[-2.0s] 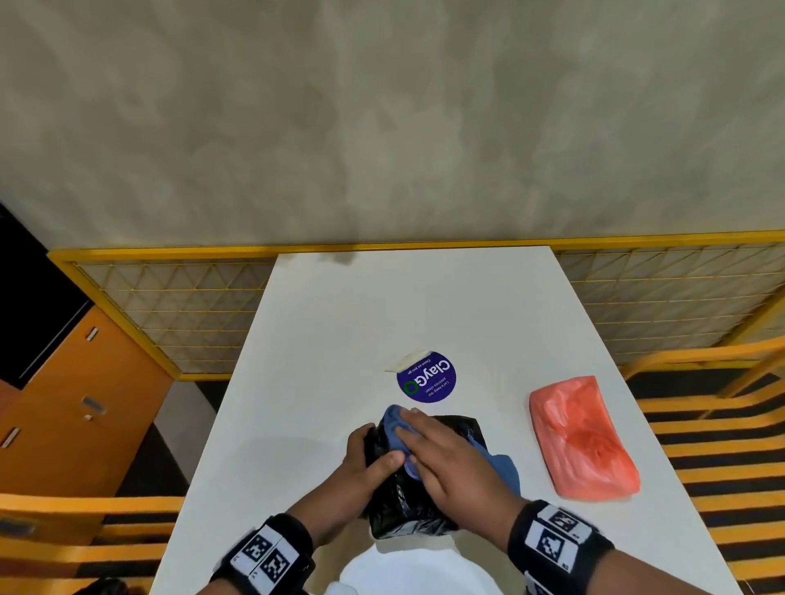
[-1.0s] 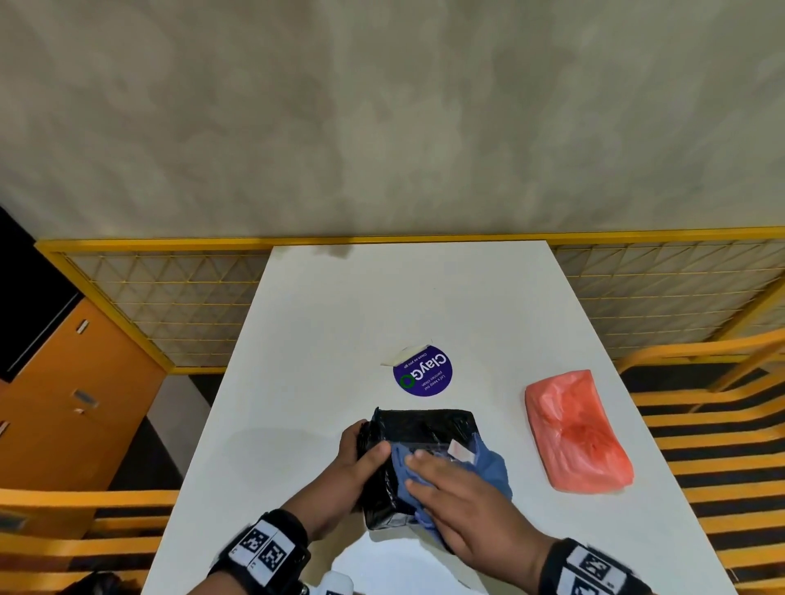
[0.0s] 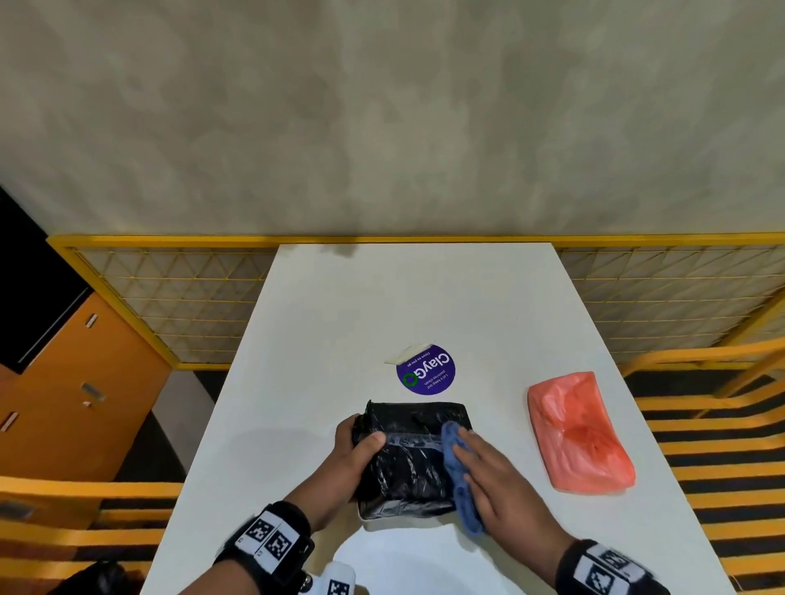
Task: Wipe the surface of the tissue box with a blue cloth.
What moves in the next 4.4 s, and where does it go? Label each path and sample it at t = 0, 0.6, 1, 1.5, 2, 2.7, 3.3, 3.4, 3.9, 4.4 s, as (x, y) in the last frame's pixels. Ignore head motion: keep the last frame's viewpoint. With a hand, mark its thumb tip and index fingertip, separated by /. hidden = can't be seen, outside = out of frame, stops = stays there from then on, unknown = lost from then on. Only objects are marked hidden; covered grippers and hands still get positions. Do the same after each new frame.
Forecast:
black tissue box: (412, 459) (416, 457) (405, 461) (402, 462) (409, 456) (407, 460) (406, 453) (409, 453) (404, 458) (395, 455)
blue cloth: (460, 476) (456, 433) (457, 454) (457, 459) (450, 461) (439, 471) (445, 450) (458, 442) (431, 450) (431, 452)
right hand: (469, 479)/(448, 443) (462, 423)/(449, 397) (429, 482)/(399, 448) (405, 479)/(384, 450) (394, 474)/(370, 443) (448, 478)/(418, 443) (461, 451)/(431, 417) (464, 419)/(442, 391) (433, 441)/(409, 417) (409, 467)/(388, 442)

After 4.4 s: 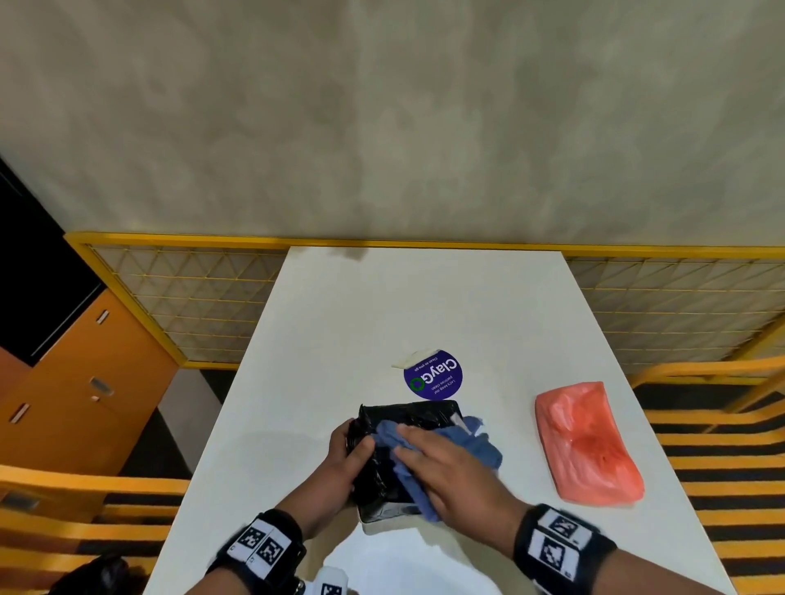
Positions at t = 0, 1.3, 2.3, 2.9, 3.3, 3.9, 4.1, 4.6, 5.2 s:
black tissue box: (402, 459) (413, 455) (440, 488) (434, 531) (440, 516) (449, 459) (447, 458) (456, 452) (406, 337)
white tissue box lid with oval slot: hidden hidden (437, 435) (433, 474) (438, 464) (447, 414) (448, 412) (449, 407) (389, 291)
blue cloth: (439, 456) (475, 440) (526, 493) (524, 518) (557, 491) (531, 492) (519, 486) (517, 497) (453, 425)
left hand: (379, 436)/(369, 421) (379, 430)/(370, 415) (365, 482)/(400, 441) (371, 531)/(406, 493) (380, 531)/(409, 483) (419, 485)/(425, 422) (419, 499)/(418, 443) (419, 463)/(422, 409) (359, 357)/(354, 307)
right hand: (416, 471)/(396, 445) (472, 419)/(454, 390) (522, 465)/(501, 446) (519, 503)/(499, 487) (569, 457)/(548, 440) (531, 465)/(515, 448) (511, 458)/(504, 444) (528, 509)/(526, 507) (447, 457)/(466, 442)

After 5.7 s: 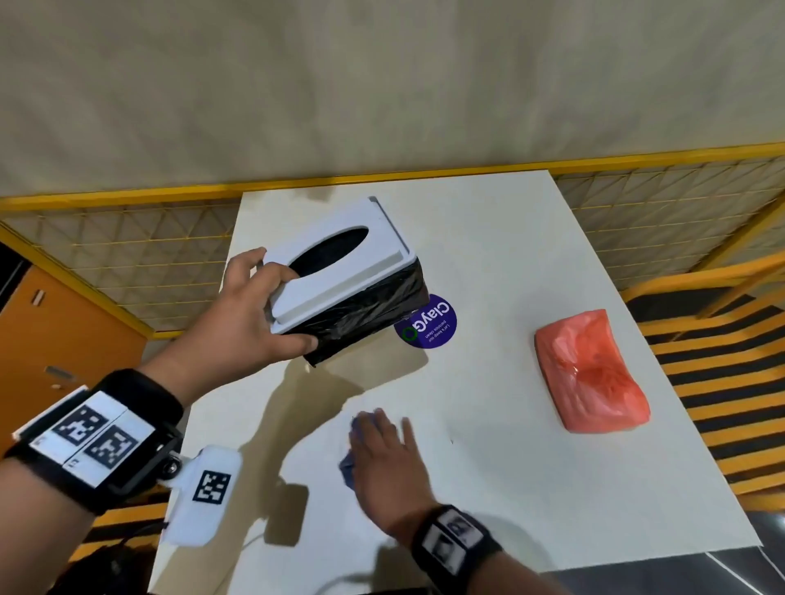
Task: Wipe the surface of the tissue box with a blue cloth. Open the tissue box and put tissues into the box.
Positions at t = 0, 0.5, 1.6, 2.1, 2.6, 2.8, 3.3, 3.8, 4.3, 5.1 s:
black tissue box: (365, 312) (380, 334) (436, 399) (465, 402) stops
white tissue box lid with oval slot: (339, 263) (357, 284) (428, 353) (435, 354) stops
blue cloth: (353, 454) (352, 428) (436, 525) (339, 573) (343, 574) (320, 594) stops
orange plastic tissue bag: (590, 373) (590, 373) (590, 373) (590, 373) (590, 373) (589, 367) (601, 337) (577, 296) (569, 334) (593, 408)
left hand: (315, 345)/(300, 289) (330, 365)/(318, 305) (406, 415)/(385, 342) (333, 508)/(345, 481) (316, 558)/(273, 481) (359, 495)/(324, 431) (534, 391)/(494, 340) (560, 321)/(563, 286) (554, 361)/(550, 316) (511, 409)/(501, 396)
right hand: (357, 471)/(361, 440) (359, 433)/(364, 427) (456, 458)/(448, 437) (386, 455)/(378, 423) (593, 375)/(620, 338) (570, 405)/(605, 347) (591, 381)/(616, 331) (613, 321)/(629, 261) (581, 338)/(574, 317) (609, 409)/(608, 365)

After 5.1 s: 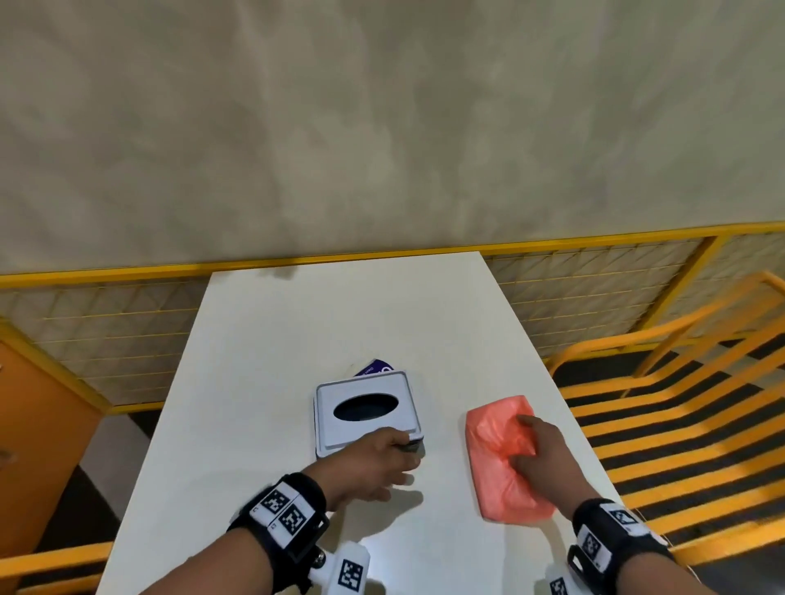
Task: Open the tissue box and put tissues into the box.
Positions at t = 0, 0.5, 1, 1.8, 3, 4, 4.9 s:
black tissue box: (374, 444) (374, 444) (383, 446) (367, 419) stops
white tissue box lid with oval slot: (367, 412) (370, 409) (364, 409) (226, 466) stops
orange plastic tissue bag: (507, 459) (512, 437) (512, 437) (512, 437) (511, 421) (524, 396) (525, 391)
left hand: (422, 458)/(419, 448) (367, 448)/(367, 413) (368, 445)/(378, 413) (227, 501)/(237, 472) (518, 417)/(473, 392) (531, 410)/(522, 387) (507, 403)/(508, 384)
right hand: (519, 459)/(518, 419) (441, 436)/(447, 374) (398, 450)/(394, 405) (406, 449)/(406, 413) (554, 423)/(543, 407) (546, 391)/(537, 376) (592, 370)/(573, 374)

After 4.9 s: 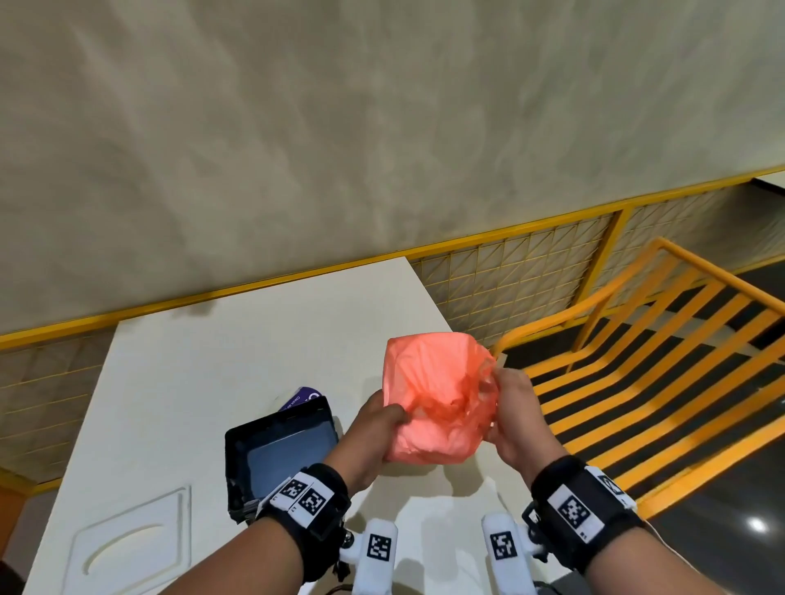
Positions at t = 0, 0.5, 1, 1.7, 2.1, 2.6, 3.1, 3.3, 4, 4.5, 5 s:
orange plastic tissue bag: (439, 397) (454, 474) (449, 487) (442, 474) (456, 469) (447, 472) (459, 481) (460, 486) (458, 482) (371, 483) (371, 483)
stack of white tissues: hidden hidden (439, 497) (447, 471) (451, 455) (451, 455) (451, 455) (451, 455) (440, 453) (337, 430) (224, 431)
left hand: (410, 419)/(416, 396) (443, 450)/(422, 413) (409, 469)/(416, 468) (423, 471)/(429, 454) (402, 434)/(411, 418) (405, 473)/(411, 436) (434, 450)/(429, 441) (439, 466)/(455, 446) (442, 467)/(439, 448) (330, 400)/(323, 388) (240, 441)/(233, 417)
right hand: (491, 368)/(479, 373) (470, 448)/(468, 435) (469, 458)/(465, 459) (456, 502)/(441, 481) (501, 474)/(490, 474) (482, 473)/(472, 476) (469, 482)/(455, 433) (471, 480)/(457, 440) (458, 465)/(448, 453) (391, 414)/(392, 393) (307, 413)/(298, 396)

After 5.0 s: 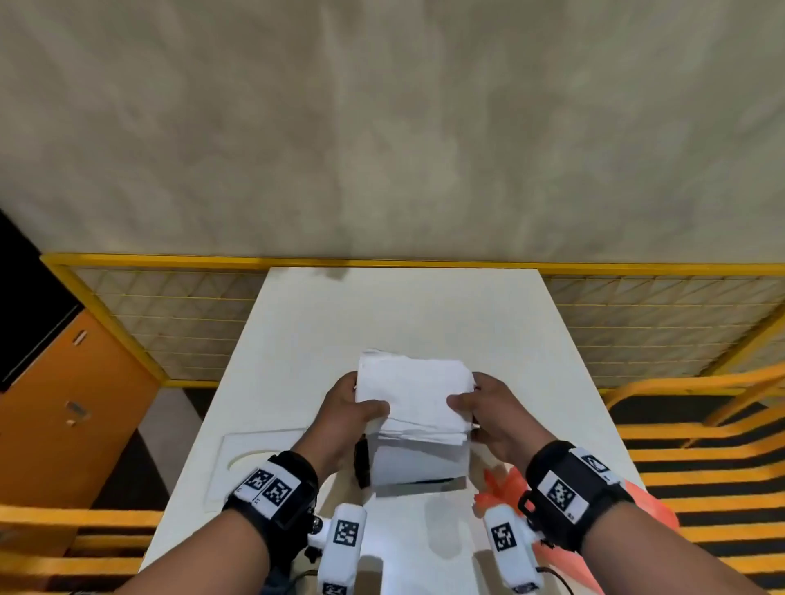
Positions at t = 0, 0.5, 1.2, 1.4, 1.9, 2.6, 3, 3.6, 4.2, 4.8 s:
black tissue box: (411, 472) (411, 472) (411, 472) (411, 472) (411, 472) (411, 472) (411, 472) (410, 431) stops
stack of white tissues: (415, 401) (415, 345) (408, 383) (399, 379) (418, 370) (410, 421) (413, 439) (410, 431) (408, 437) (408, 437)
left hand: (386, 409)/(382, 384) (338, 354)/(404, 390) (390, 391)/(391, 368) (387, 378)/(386, 348) (405, 376)/(409, 348) (382, 419)/(365, 378) (402, 430)/(399, 424) (387, 465)/(377, 455) (569, 487)/(588, 491) (571, 527)/(585, 490)
right hand: (453, 404)/(446, 385) (444, 347)/(433, 321) (446, 368)/(441, 364) (441, 367)/(427, 387) (478, 353)/(420, 383) (444, 427)/(447, 412) (433, 423)/(426, 410) (423, 482)/(446, 468) (612, 517)/(585, 497) (618, 533)/(600, 509)

